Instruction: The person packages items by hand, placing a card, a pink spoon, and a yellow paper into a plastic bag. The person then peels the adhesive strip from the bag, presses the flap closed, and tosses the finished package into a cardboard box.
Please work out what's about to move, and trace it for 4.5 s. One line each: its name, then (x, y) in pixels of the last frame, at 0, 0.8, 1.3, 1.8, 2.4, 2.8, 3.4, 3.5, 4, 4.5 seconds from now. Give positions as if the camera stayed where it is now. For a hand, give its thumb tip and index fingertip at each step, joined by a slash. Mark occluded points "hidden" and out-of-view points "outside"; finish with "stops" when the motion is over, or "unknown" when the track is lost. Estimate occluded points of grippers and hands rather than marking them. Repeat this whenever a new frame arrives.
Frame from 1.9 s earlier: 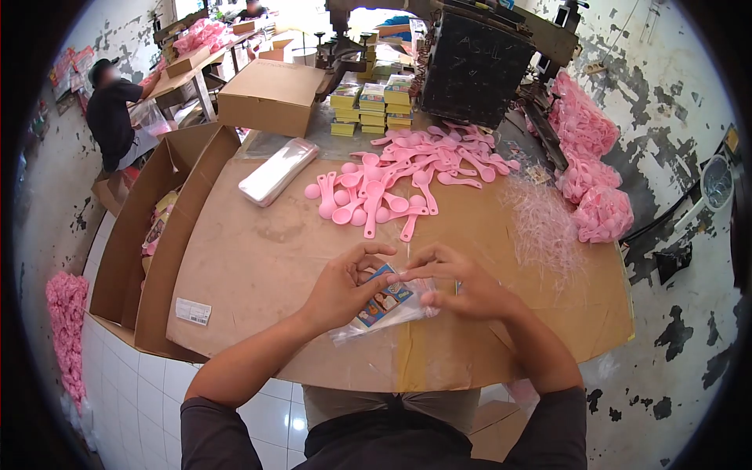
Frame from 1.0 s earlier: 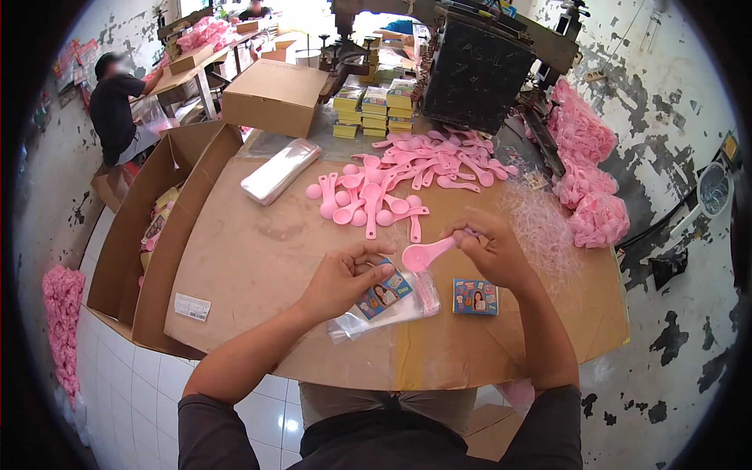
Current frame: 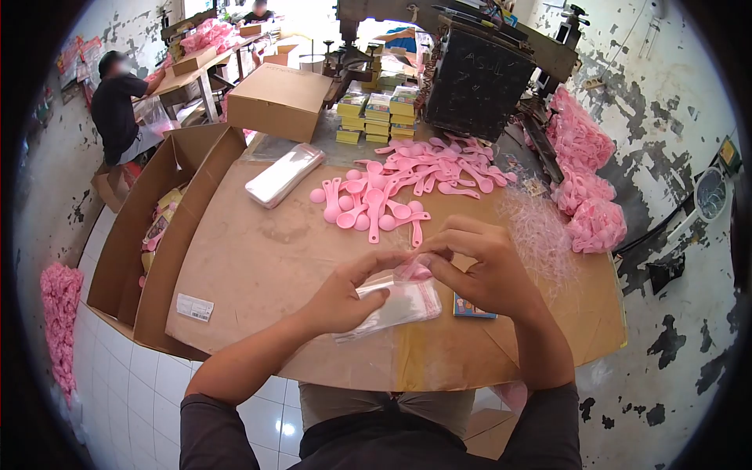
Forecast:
blue picture card with yellow back: (384, 310) (392, 305) (390, 319) (399, 325) (390, 312) (396, 302) (412, 295) stops
pink plastic spoon: (409, 271) hidden hidden hidden hidden hidden (411, 305) stops
clear plastic bag: (394, 286) (392, 302) (391, 314) (399, 321) (390, 309) (396, 301) (412, 297) stops
left hand: (392, 291)/(405, 256) (394, 266)/(401, 247) (402, 285)/(407, 258) (406, 290)/(409, 272) (397, 273)/(401, 247) (393, 264)/(397, 254) (391, 270)/(394, 259) (391, 273)/(394, 263) stops
right hand: (428, 263)/(427, 252) (411, 256)/(409, 238) (472, 225)/(472, 209) (417, 277)/(416, 267) (569, 234)/(573, 218) (424, 288)/(418, 261) (428, 270)/(420, 260) stops

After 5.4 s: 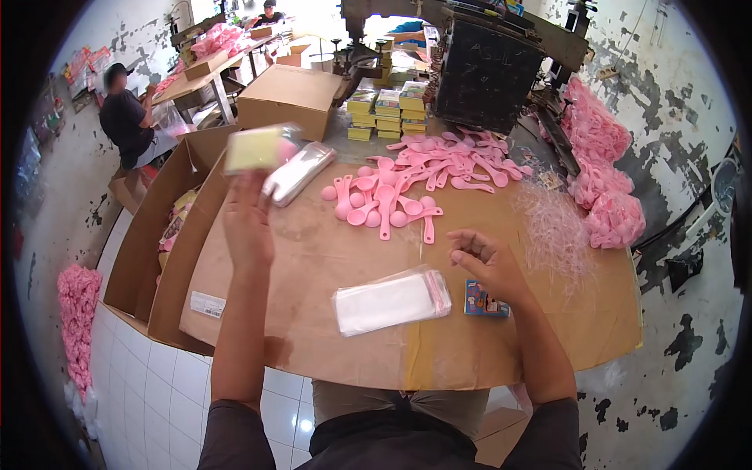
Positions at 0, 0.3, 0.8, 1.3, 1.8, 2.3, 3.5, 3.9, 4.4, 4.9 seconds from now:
blue picture card with yellow back: (485, 300) (485, 300) (492, 285) (454, 258) (435, 274) (452, 254) (388, 285) (390, 286) (396, 290) (396, 295)
pink plastic spoon: (429, 220) (429, 220) (429, 220) (429, 220) (429, 220) (429, 220) (429, 218) (444, 240) (398, 289) (410, 254)
left hand: (243, 175)/(251, 164) (361, 230)/(360, 213) (402, 285)/(399, 270) (408, 275)/(405, 259) (410, 285)/(412, 263) (407, 277)/(410, 260) (402, 272)/(404, 257) (405, 274)/(409, 260) (403, 267)/(413, 259) (396, 271)/(408, 244)
right hand: (455, 257)/(448, 241) (486, 272)/(483, 250) (497, 278)/(496, 265) (458, 265)/(455, 246) (449, 278)/(439, 261) (459, 258)/(457, 240) (436, 243)/(425, 229) (453, 225)/(454, 197) (427, 261)/(426, 233) (426, 260)/(423, 248)

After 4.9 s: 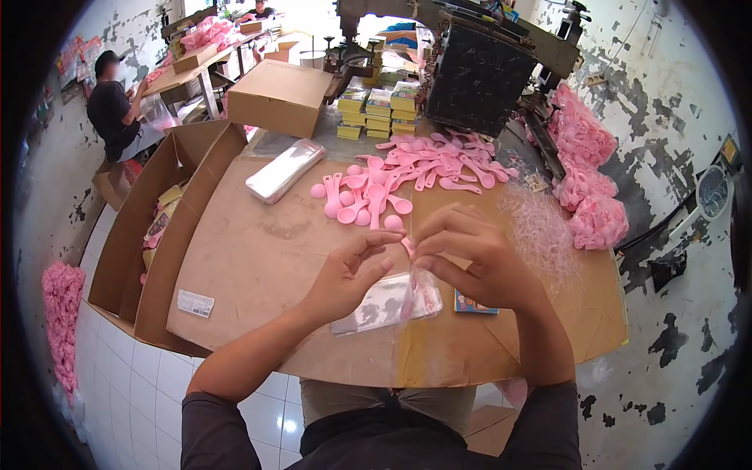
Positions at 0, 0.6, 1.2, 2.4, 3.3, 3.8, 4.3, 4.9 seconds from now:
blue picture card with yellow back: (405, 292) (418, 292) (406, 312) (414, 285) (413, 288) (409, 278) (147, 201) hidden
pink plastic spoon: (408, 251) (413, 270) (401, 330) (411, 304) (411, 309) (407, 299) hidden hidden
clear plastic bag: (397, 288) (416, 285) (406, 309) (414, 288) (413, 291) (408, 283) (147, 199) hidden
left hand: (391, 268)/(402, 242) (400, 265)/(413, 251) (399, 279)/(406, 251) (397, 261)/(402, 250) (391, 263)/(398, 255) (393, 261)/(397, 245) (228, 235)/(228, 201) outside/(588, 436)
right hand: (424, 258)/(421, 246) (424, 242)/(422, 225) (419, 242)/(423, 223) (425, 270)/(416, 256) (436, 269)/(427, 259) (427, 283)/(418, 260) (420, 286)/(408, 265) (426, 288)/(416, 270)

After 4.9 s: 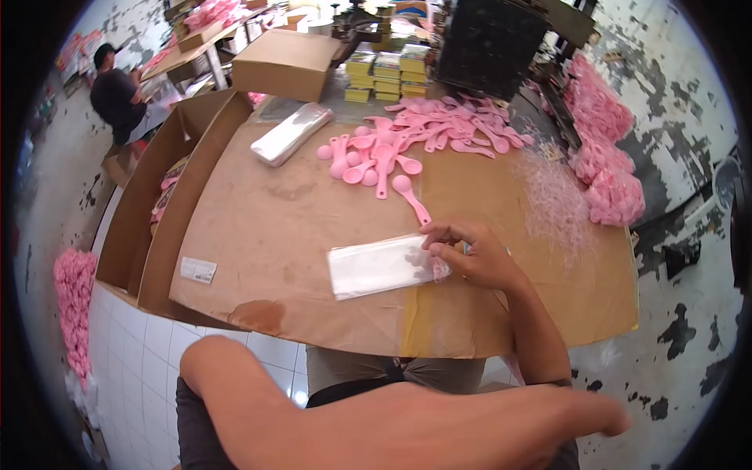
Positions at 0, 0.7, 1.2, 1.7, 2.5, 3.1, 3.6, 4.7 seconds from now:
blue picture card with yellow back: (487, 262) (487, 262) (501, 248) (443, 245) (449, 245) (463, 213) (461, 220) (396, 226)
clear plastic bag: (388, 264) (388, 264) (398, 262) (389, 255) (389, 242) (394, 244) (395, 246) (394, 233)
left hand: outside/(608, 429) (488, 338)/(507, 255) (409, 244)/(404, 231) (403, 220)/(403, 217) (401, 207)/(398, 205) (416, 218)/(418, 205) (418, 221)/(419, 207) (409, 212)/(407, 187)
right hand: (433, 250)/(423, 231) (499, 254)/(498, 233) (505, 247)/(503, 237) (446, 248)/(434, 231) (453, 247)/(443, 236) (464, 224)/(462, 203) (460, 231)/(456, 212) (436, 196)/(429, 197)

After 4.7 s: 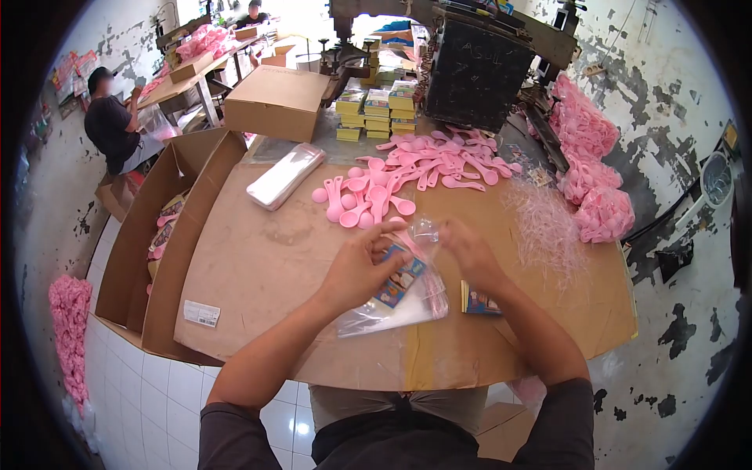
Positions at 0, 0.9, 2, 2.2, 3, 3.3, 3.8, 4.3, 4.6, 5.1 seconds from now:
blue picture card with yellow back: (397, 277) (410, 272) hidden hidden (397, 311) (405, 308) (416, 290) (434, 272) (448, 272) (463, 275)
pink plastic spoon: (407, 240) (458, 228) (417, 291) (424, 248) hidden hidden hidden hidden hidden hidden
clear plastic bag: (394, 280) (388, 279) (401, 291) (408, 276) (405, 296) (410, 292) (411, 278) (421, 279) (421, 280) (425, 285)
left hand: (406, 257)/(404, 232) (409, 259)/(411, 234) (414, 269)/(428, 247) (412, 272)/(424, 239) (409, 271)/(412, 230) (415, 269)/(420, 234) (410, 250)/(414, 226) (409, 250)/(415, 237) (409, 250)/(417, 241) (405, 250)/(415, 245)
right hand: (432, 240)/(425, 240) (469, 231)/(457, 226) (437, 263)/(429, 262) (446, 241)/(439, 233) (420, 247)/(419, 229) (467, 204)/(472, 201) (536, 210)/(533, 194) (437, 256)/(429, 242) (446, 251)/(438, 247) (448, 254)/(441, 248)

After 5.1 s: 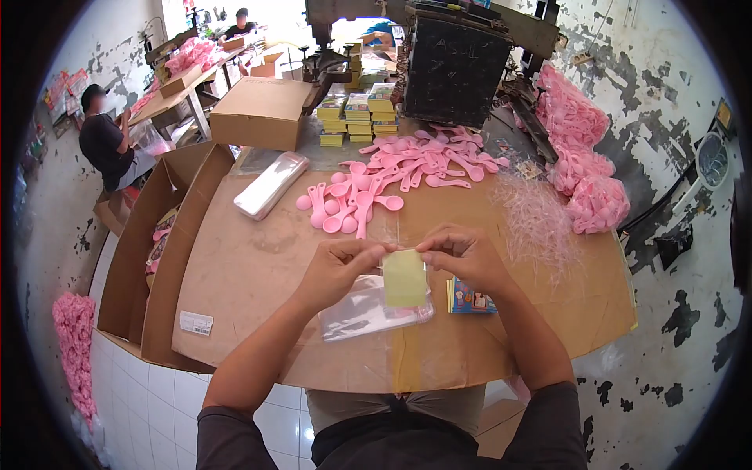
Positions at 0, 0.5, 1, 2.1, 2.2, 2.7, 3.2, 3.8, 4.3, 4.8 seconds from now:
blue picture card with yellow back: (405, 278) (403, 279) (398, 257) hidden hidden hidden hidden hidden hidden hidden
clear plastic bag: (405, 287) (404, 286) (399, 266) hidden hidden hidden hidden hidden hidden hidden
blue picture card with yellow back: (474, 298) (474, 298) (474, 298) (473, 290) (474, 288) (416, 334) (407, 298) (417, 288) (433, 253) (408, 260)
clear plastic bag: hidden hidden (369, 315) (374, 295) (374, 296) (371, 294) (367, 297) (372, 278) (366, 289) (374, 289)
left hand: (381, 253)/(392, 247) (386, 261)/(393, 247) (385, 257)/(385, 229) (386, 283)/(382, 259) (385, 283)/(382, 259) (380, 275)/(376, 258) (380, 269)/(377, 263) (374, 252)/(371, 239) (388, 269)/(388, 249) (394, 273)/(395, 250)
right hand: (426, 254)/(419, 249) (425, 254)/(418, 244) (421, 261)/(411, 239) (475, 284)/(474, 270) (475, 279)/(475, 266) (417, 332)/(413, 326) (410, 303)/(408, 292) (423, 294)/(416, 283) (439, 256)/(437, 235) (430, 257)/(429, 241)

